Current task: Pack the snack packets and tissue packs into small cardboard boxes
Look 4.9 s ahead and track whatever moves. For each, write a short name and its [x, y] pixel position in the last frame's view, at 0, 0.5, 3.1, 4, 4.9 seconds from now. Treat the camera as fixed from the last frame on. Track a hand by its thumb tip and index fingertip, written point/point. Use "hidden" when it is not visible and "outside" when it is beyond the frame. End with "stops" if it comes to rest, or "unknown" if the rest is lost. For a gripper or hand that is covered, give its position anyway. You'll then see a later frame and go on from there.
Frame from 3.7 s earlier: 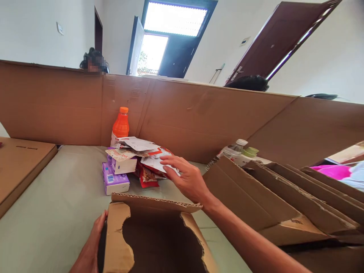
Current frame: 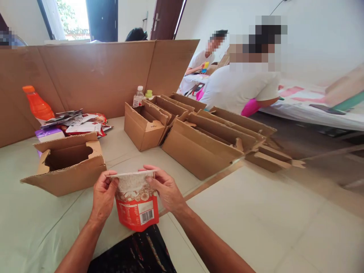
small cardboard box with taped flaps: [69, 165] [69, 165] [81, 174] [91, 171] [96, 173]
red Three Squirrels snack pouch: [136, 200] [136, 197] hidden hidden [94, 179]
white Super Meal snack packet: [68, 116] [68, 116] [68, 116] [68, 116] [74, 107]
left hand: [122, 178]/[118, 175] [110, 176]/[113, 170] [39, 193]/[52, 196] [56, 188]/[60, 186] [81, 185]/[78, 188]

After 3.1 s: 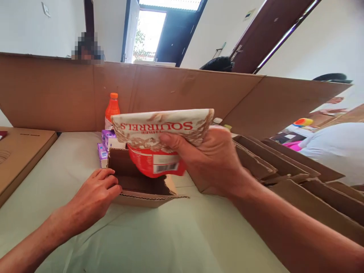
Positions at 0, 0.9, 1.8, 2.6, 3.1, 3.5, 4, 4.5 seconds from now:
small cardboard box with taped flaps: [142, 184] [155, 187] [152, 189] [152, 190] [152, 191] [154, 190] [156, 189] [151, 189]
white Super Meal snack packet: [137, 120] [137, 120] [150, 113] [154, 171] [144, 188] [149, 187] stops
white Super Meal snack packet: hidden hidden [127, 125] [127, 125] [127, 125] [127, 125] [137, 114] [194, 159]
left hand: [109, 187]/[117, 195] [126, 190]/[130, 189] [139, 196]/[134, 196] [118, 197]/[126, 195] [123, 202]/[126, 196] [132, 194]/[131, 195] [132, 189]/[132, 193] [122, 200]/[127, 197]

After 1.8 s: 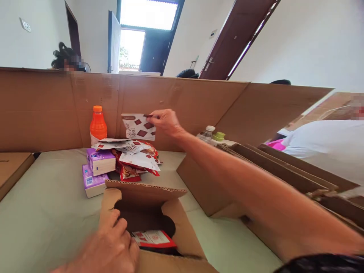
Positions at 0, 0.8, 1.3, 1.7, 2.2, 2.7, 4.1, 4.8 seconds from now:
small cardboard box with taped flaps: [151, 226] [155, 239] [154, 238] [152, 235] [155, 232] [153, 237] [155, 240] [150, 230]
white Super Meal snack packet: [139, 127] [152, 212] [141, 230] [146, 233] stops
white Super Meal snack packet: [115, 141] [115, 141] [115, 141] [115, 141] [125, 129] [221, 232] [121, 226] [139, 216]
left hand: [135, 247]/[128, 247] [103, 260]/[115, 252] [111, 266]/[117, 252] [124, 251]/[122, 251] [124, 243]/[125, 247] [110, 261]/[118, 254] [109, 259]/[123, 246] [107, 257]/[116, 246]
right hand: [149, 119]/[147, 124] [156, 192]/[147, 192] [151, 228]/[140, 234] [136, 145]/[130, 145] [126, 128]/[129, 128] [287, 242]/[236, 226] [128, 230]/[124, 224] [162, 215]/[155, 216]

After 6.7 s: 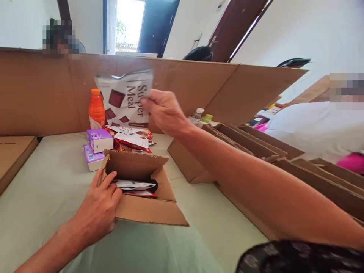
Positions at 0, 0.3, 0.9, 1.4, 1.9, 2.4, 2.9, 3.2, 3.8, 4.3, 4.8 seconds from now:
small cardboard box with taped flaps: [139, 188] [143, 193] [142, 194] [137, 196] [140, 194] [140, 188] [138, 185] [139, 186] [141, 205] [138, 211] [55, 255]
white Super Meal snack packet: [124, 140] [157, 156] [128, 182] [126, 183] [128, 184] [137, 179] hidden hidden hidden hidden hidden
left hand: [111, 206]/[119, 198] [109, 204]/[117, 198] [109, 205]/[119, 195] [103, 198]/[103, 172] [102, 197]/[108, 176] [107, 186]/[105, 168] [107, 180]/[109, 166] [107, 179]/[111, 173] [100, 213]/[106, 194] [102, 234]/[107, 210] outside

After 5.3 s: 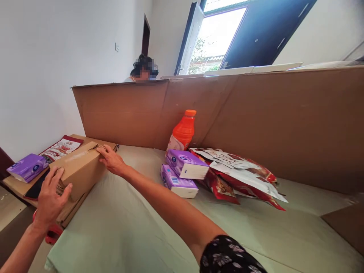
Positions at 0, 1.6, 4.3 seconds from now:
small cardboard box with taped flaps: [80, 171] [181, 160] [181, 160]
small open cardboard box: [348, 235] outside hidden
left hand: [67, 180]/[63, 168] [206, 270]/[215, 250] outside
right hand: [101, 158]/[94, 149] outside unknown

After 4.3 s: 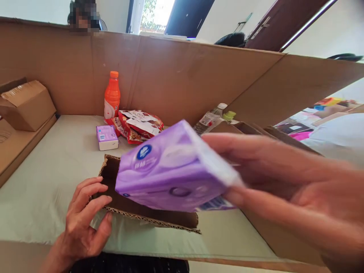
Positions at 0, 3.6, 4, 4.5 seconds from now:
small open cardboard box: [145, 205] [185, 258] [149, 214] [147, 205]
purple tissue pack: [107, 137] hidden [172, 185] [175, 194]
left hand: [104, 209]/[113, 202] [106, 228]/[82, 153] [117, 212]/[119, 190] [118, 209]/[121, 212]

